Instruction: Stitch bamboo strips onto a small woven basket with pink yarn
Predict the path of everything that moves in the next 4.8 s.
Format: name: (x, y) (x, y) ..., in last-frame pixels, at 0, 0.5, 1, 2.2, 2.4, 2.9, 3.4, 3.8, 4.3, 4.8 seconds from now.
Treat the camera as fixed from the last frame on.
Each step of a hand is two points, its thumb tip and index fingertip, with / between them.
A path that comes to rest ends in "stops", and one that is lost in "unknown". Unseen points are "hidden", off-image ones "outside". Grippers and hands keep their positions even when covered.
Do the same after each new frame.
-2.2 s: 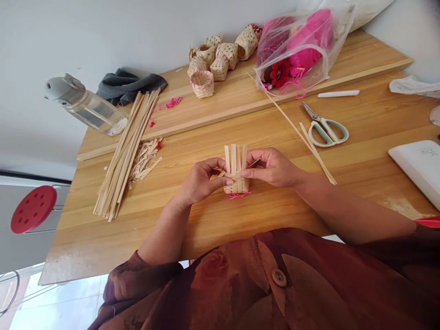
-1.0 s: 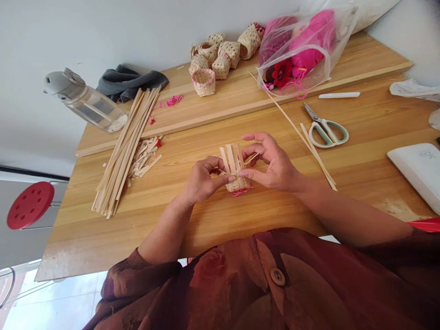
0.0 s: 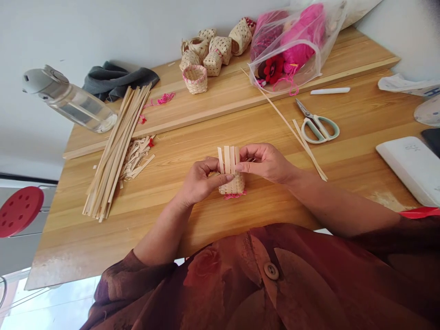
left hand: (235, 177)/(228, 181) (236, 178)/(235, 177) (240, 182)/(235, 184) (234, 174)/(231, 171) (232, 174)/(231, 170) (236, 176)/(230, 176) (240, 178)/(232, 178) (238, 180)/(229, 177) (230, 177)/(225, 172) (232, 171)/(224, 173)
right hand: (235, 172)/(236, 166) (240, 178)/(239, 176) (234, 184)/(239, 184) (233, 172)/(226, 159) (232, 173)/(228, 161) (233, 175)/(233, 173) (236, 177)/(239, 183) (236, 177)/(237, 176) (235, 171)/(229, 170) (234, 172)/(225, 167)

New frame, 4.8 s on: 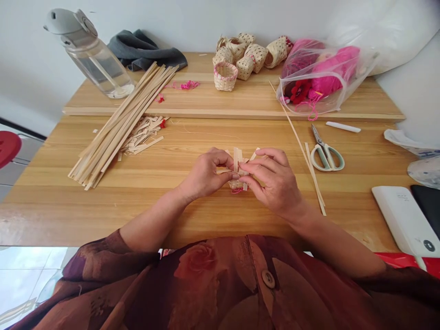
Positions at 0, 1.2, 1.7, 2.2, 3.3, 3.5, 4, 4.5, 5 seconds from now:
small unfinished woven bamboo basket: (238, 175) (244, 168) (247, 159) (246, 160) (245, 160) (244, 159) (244, 158) (246, 159) (241, 168)
left hand: (243, 174)/(234, 174) (246, 196)/(242, 176) (243, 180)/(251, 171) (244, 171)/(252, 159) (246, 176)/(249, 170) (243, 175)/(247, 170) (241, 176)/(247, 172) (245, 177)/(248, 171) (244, 173)/(236, 173)
right hand: (244, 176)/(237, 169) (248, 177)/(247, 182) (249, 172)/(251, 177) (248, 171)/(246, 176) (247, 172)/(247, 178) (246, 171)/(247, 176) (243, 174)/(244, 169) (245, 174)/(247, 172) (245, 171)/(244, 168)

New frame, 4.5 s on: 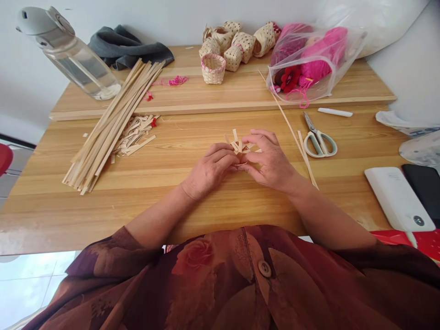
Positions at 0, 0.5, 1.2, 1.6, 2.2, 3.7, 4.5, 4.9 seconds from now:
small unfinished woven bamboo basket: (239, 151) (234, 161) (236, 152) (234, 155) (228, 158) (233, 165) (228, 156) (229, 157)
left hand: (239, 169)/(241, 163) (237, 165)/(230, 166) (241, 173)/(237, 166) (238, 170)/(236, 168) (216, 141)/(218, 133) (229, 160)/(230, 131) (245, 174)/(223, 126) (253, 171)/(228, 129)
right hand: (239, 166)/(241, 164) (238, 163)/(237, 160) (241, 165)/(240, 166) (240, 166)/(239, 169) (238, 167)/(234, 170) (257, 158)/(252, 137) (249, 164)/(240, 133) (225, 188)/(239, 135)

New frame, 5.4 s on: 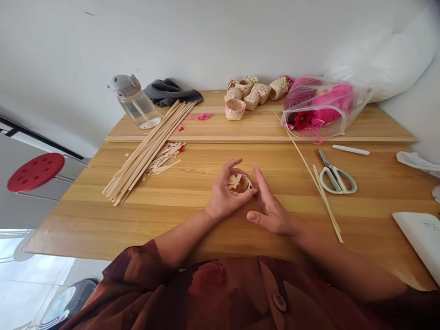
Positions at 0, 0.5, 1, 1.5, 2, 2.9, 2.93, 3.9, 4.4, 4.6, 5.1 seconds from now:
small unfinished woven bamboo basket: (239, 184) (239, 189) (235, 188) (229, 184) (211, 171) (211, 171) (211, 171) (212, 171) (210, 167) (212, 170) (220, 172)
length of pink yarn: hidden (249, 208) (241, 197) (242, 196) (225, 194) (221, 181) (221, 181) (225, 186) (208, 233) (216, 204) (222, 196)
left hand: (257, 191)/(241, 160) (254, 184)/(240, 167) (238, 173)/(233, 170) (228, 168)/(228, 165) (206, 155)/(207, 154) (206, 155)/(208, 153) (206, 155)/(207, 153) (204, 155)/(207, 153) (202, 152)/(204, 151) (205, 154)/(207, 152) (215, 158)/(216, 155)
right hand: (247, 215)/(258, 167) (236, 218)/(246, 173) (248, 197)/(247, 181) (249, 204)/(248, 206) (249, 243)/(249, 253) (234, 196)/(237, 200) (237, 198)/(240, 201) (219, 194)/(227, 183) outside (224, 195)/(224, 196) (228, 174)/(233, 176)

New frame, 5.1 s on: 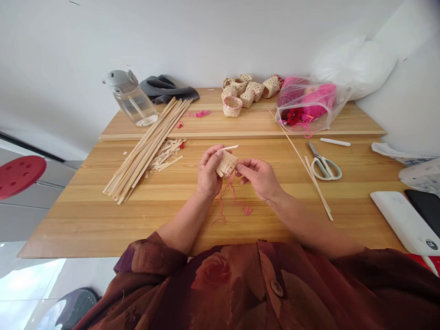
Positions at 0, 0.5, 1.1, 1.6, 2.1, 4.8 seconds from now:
small unfinished woven bamboo basket: (226, 164) (221, 163) (207, 157) (227, 169) (222, 167) (229, 164)
length of pink yarn: (229, 186) (233, 183) (256, 161) (264, 166) (285, 167) (322, 142)
left hand: (222, 151)/(222, 148) (214, 148)/(215, 145) (198, 142)/(200, 142) (226, 151)/(228, 151) (221, 149)/(222, 149) unknown
right hand: (234, 165)/(237, 168) (242, 171)/(240, 173) (328, 184)/(317, 192) (242, 181)/(237, 166) (303, 149)/(303, 154) unknown

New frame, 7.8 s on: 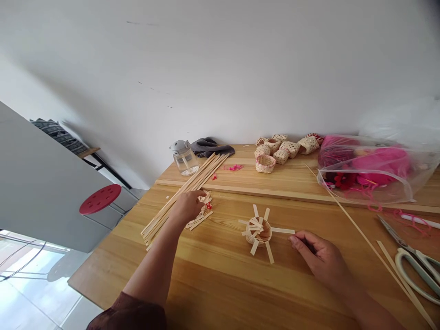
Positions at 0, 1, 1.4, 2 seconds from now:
short bamboo strip: hidden (213, 186) (222, 203) (251, 210)
left hand: (199, 203)/(205, 195) (211, 191)/(206, 196) (230, 203)/(229, 203) (217, 196)/(228, 193)

